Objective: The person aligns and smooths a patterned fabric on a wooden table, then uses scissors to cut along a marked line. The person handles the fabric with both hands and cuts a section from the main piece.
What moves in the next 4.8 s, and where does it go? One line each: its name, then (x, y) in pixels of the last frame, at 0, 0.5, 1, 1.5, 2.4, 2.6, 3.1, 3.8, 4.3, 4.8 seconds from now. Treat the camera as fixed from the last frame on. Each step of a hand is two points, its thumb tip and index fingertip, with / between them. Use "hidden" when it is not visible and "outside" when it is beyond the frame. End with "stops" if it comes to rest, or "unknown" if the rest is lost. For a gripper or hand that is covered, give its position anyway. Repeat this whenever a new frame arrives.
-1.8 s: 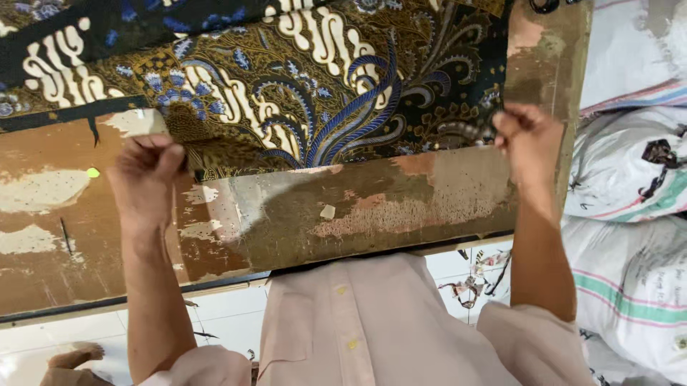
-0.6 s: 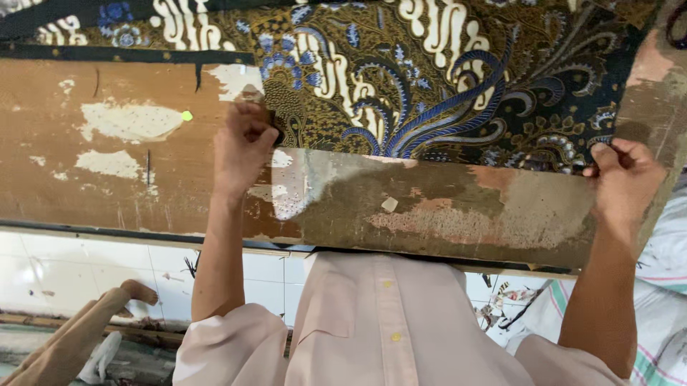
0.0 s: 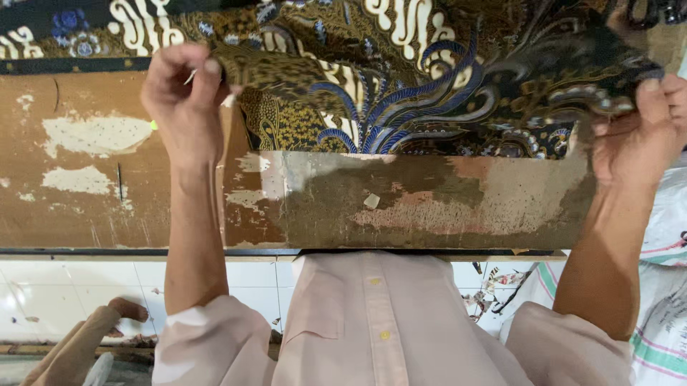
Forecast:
patterned batik fabric layer: (413, 59) (413, 81) (415, 84) (415, 86) (409, 73) (409, 74) (415, 78) (409, 73) (415, 83) (418, 86)
left hand: (224, 73)/(220, 69) (257, 127)/(245, 112) (253, 132)/(254, 126) (254, 133)/(253, 129) (247, 131)/(248, 125) (238, 107)/(236, 103) (256, 129)/(256, 121) (255, 137)/(253, 126) (370, 153)/(374, 134) (374, 146)/(377, 139)
right hand: (624, 99)/(628, 100) (573, 134)/(575, 132) (568, 148)/(572, 146) (561, 152)/(567, 152) (564, 141)/(569, 143) (606, 112)/(606, 116) (575, 130)/(578, 132) (574, 138)/(580, 141) (577, 140)/(583, 138) (575, 151)/(578, 149)

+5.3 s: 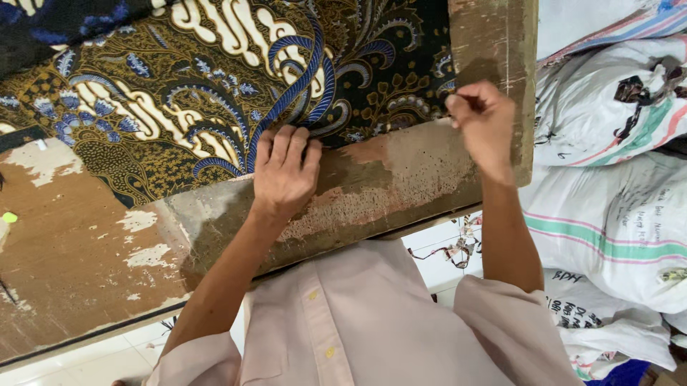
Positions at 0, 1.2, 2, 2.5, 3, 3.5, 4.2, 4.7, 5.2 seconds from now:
patterned batik fabric layer: (268, 86) (241, 91) (224, 91) (203, 94) (234, 70) (274, 62) (275, 56) (274, 61) (248, 68)
left hand: (312, 150)/(314, 137) (149, 211)/(144, 196) (252, 181)/(224, 144) (254, 185)/(229, 145) (286, 135)/(264, 86) (318, 126)/(296, 77) (354, 142)/(356, 120) (356, 159)/(342, 107) (267, 125)/(225, 73)
right hand: (454, 96)/(455, 96) (435, 96)/(440, 96) (303, 140)/(295, 131) (161, 128)/(121, 98) (429, 82)/(428, 56) (424, 111)/(432, 101) (434, 100)/(425, 94) (374, 39)/outside (304, 95)/(296, 66)

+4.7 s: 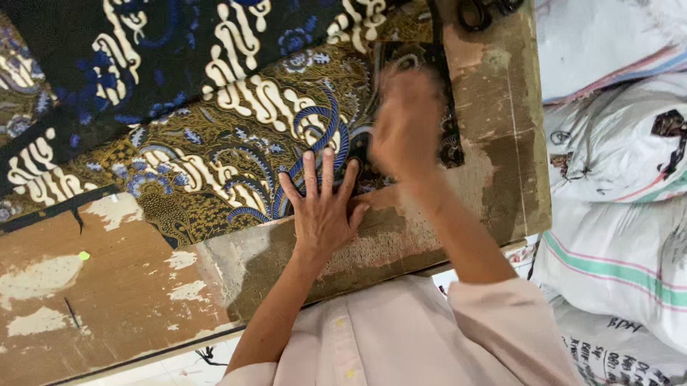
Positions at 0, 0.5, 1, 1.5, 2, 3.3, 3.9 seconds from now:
patterned batik fabric layer: (290, 134) (270, 141) (270, 149) (266, 141) (257, 159) (269, 177) (269, 177)
patterned batik fabric layer: (215, 43) (215, 43) (215, 43) (215, 43) (215, 43) (221, 20) (241, 84)
left hand: (365, 205)/(350, 161) (287, 180)/(254, 142) (236, 187)/(201, 152) (277, 211)/(262, 194) (247, 204)/(215, 180) (368, 192)/(350, 141) (126, 127)/(106, 80)
right hand: (372, 109)/(372, 79) (316, 156)/(308, 135) (376, 127)/(389, 84) (348, 158)/(355, 114) (365, 151)/(364, 118) outside (382, 84)/(386, 82)

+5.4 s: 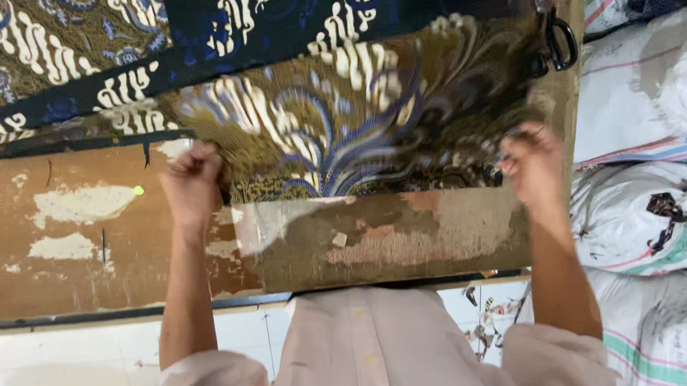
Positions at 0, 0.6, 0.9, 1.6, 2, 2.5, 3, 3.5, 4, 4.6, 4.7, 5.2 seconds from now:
patterned batik fabric layer: (360, 113) (335, 129) (337, 126) (362, 127) (342, 123) (314, 131) (297, 131) (306, 141) (318, 130) (365, 117) (361, 110) (361, 117)
left hand: (214, 159)/(213, 151) (217, 189)/(203, 175) (223, 191)/(204, 174) (224, 189)/(220, 183) (339, 224)/(321, 185) (336, 225)/(317, 184) (334, 225)/(314, 185) (335, 226)/(318, 186) (292, 181)/(273, 145) (370, 159)/(378, 131) (390, 164)/(400, 131) (414, 175)/(416, 146)
right hand: (512, 137)/(521, 125) (493, 149)/(498, 140) (490, 152)/(498, 140) (492, 164)/(505, 150) (347, 185)/(333, 170) (274, 122)/(256, 111) (245, 121)/(221, 117) (243, 156)/(217, 145) (341, 163)/(327, 142) (492, 146)/(494, 134) (482, 155)/(487, 143) (452, 159)/(445, 155)

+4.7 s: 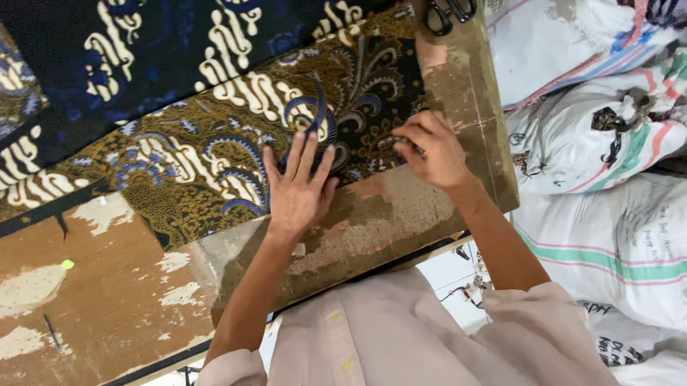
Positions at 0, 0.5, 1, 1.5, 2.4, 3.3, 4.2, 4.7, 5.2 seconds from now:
patterned batik fabric layer: (274, 139) (287, 139) (292, 125) (301, 125) (276, 141) (235, 154) stops
patterned batik fabric layer: (204, 43) (204, 43) (204, 43) (204, 43) (204, 43) (204, 43) (176, 28) (196, 23) (164, 2)
left hand: (325, 179)/(322, 146) (351, 182)/(342, 155) (351, 187)/(347, 177) (342, 190)/(350, 173) (337, 181)/(324, 142) (274, 173)/(248, 136) (280, 175)/(257, 132) (63, 73)/(58, 35) outside
right hand: (406, 144)/(406, 132) (381, 156)/(373, 154) (401, 153)/(403, 154) (411, 161)/(404, 157) (364, 149)/(369, 112) (329, 154)/(331, 118) outside outside outside

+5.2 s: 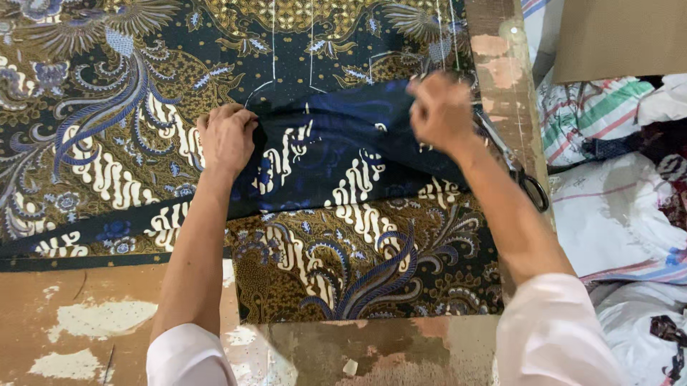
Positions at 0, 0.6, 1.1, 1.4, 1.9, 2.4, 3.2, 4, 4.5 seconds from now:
patterned batik fabric layer: (338, 150) (335, 171) (359, 261) (362, 255) (370, 256) (365, 250) (367, 252) (357, 248) (372, 252)
left hand: (251, 124)/(253, 115) (235, 161)/(235, 153) (242, 285)/(251, 272) (252, 279)/(253, 273) (244, 272)/(245, 263) (247, 288)/(247, 280) (251, 289)/(247, 284) (239, 291)/(238, 284) (252, 288)/(252, 279)
right hand: (416, 114)/(413, 101) (432, 183)/(426, 170) (461, 296)/(460, 274) (477, 277)/(484, 266) (492, 254)/(499, 243) (483, 280)/(493, 265) (490, 289)/(505, 273) (479, 279)/(489, 266) (495, 286)/(508, 269)

